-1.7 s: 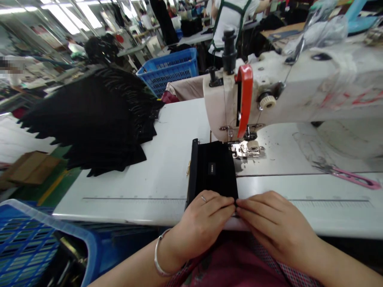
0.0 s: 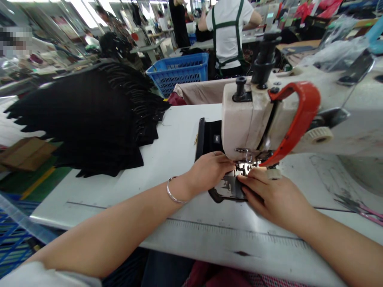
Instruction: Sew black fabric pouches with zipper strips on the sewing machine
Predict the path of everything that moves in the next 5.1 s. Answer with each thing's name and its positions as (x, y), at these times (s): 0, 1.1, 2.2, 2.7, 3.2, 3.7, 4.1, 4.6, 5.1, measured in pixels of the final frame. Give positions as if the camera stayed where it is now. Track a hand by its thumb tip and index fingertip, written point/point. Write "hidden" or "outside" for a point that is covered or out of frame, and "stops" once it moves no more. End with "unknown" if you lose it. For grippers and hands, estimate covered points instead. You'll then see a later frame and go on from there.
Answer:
black zippered fabric pouch: (212, 143) (211, 140) (211, 199) (210, 196) (210, 187) (208, 183) (206, 177) (206, 163) (207, 157)
left hand: (233, 168)/(236, 171) (232, 167)/(236, 169) (231, 183)/(237, 174) (222, 184)/(238, 177) (226, 177)/(238, 172) (240, 219)/(243, 197) (239, 207)/(243, 192) (236, 187)/(239, 177) (234, 182)/(235, 176)
right hand: (246, 188)/(239, 179) (245, 188)/(238, 180) (254, 194)/(238, 187) (256, 199)/(242, 189) (258, 195)/(240, 181) (256, 197)/(243, 193) (256, 196)/(239, 187) (254, 190)/(240, 173) (257, 173)/(261, 177)

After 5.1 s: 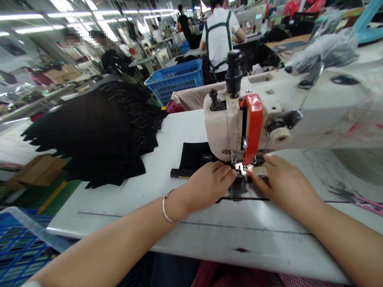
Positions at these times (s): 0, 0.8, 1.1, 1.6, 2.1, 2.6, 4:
right hand: (252, 172)/(257, 175) (249, 182)/(247, 179) (244, 182)/(241, 179) (243, 182)/(240, 179) (246, 180)/(243, 178) (247, 181)/(247, 180) (244, 183)/(240, 182)

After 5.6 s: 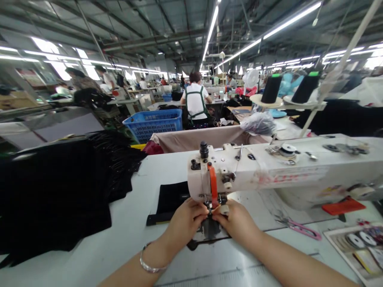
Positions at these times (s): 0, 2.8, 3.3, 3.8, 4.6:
black zippered fabric pouch: hidden hidden hidden (24, 112) outside
left hand: (205, 212)/(209, 216) outside (32, 184)/(56, 170) outside outside

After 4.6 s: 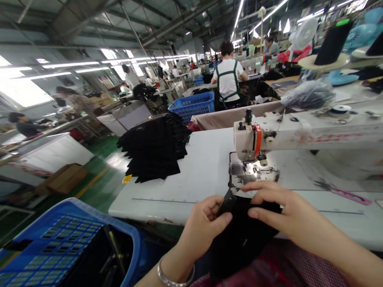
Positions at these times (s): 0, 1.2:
left hand: (236, 217)/(236, 207) (228, 204)/(225, 200)
right hand: (247, 211)/(252, 216) (267, 207)/(274, 207)

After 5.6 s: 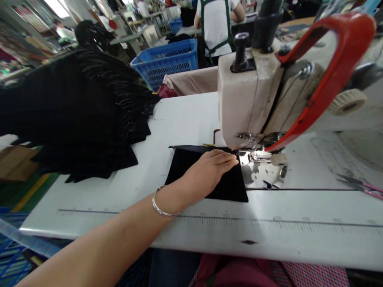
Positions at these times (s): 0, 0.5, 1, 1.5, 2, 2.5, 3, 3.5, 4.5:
piece of black thread: hidden hidden hidden hidden hidden hidden (250, 187) (261, 198) (287, 226)
left hand: (226, 169)/(240, 163) (223, 168)/(240, 164) (222, 170)/(241, 164) (225, 168)/(241, 162) (223, 167)/(240, 163) (225, 167)/(240, 162) (244, 185)/(248, 187) (241, 171)/(243, 171) (232, 155)/(236, 160)

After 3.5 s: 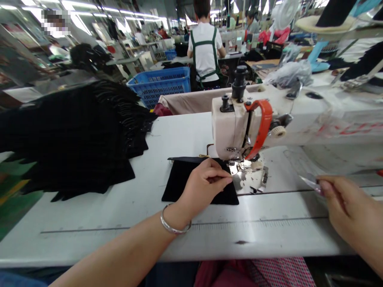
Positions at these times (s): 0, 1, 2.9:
piece of black thread: (250, 202) (272, 223) (272, 223)
left hand: (232, 178)/(233, 178) (224, 166)/(227, 169) (227, 165)/(228, 168)

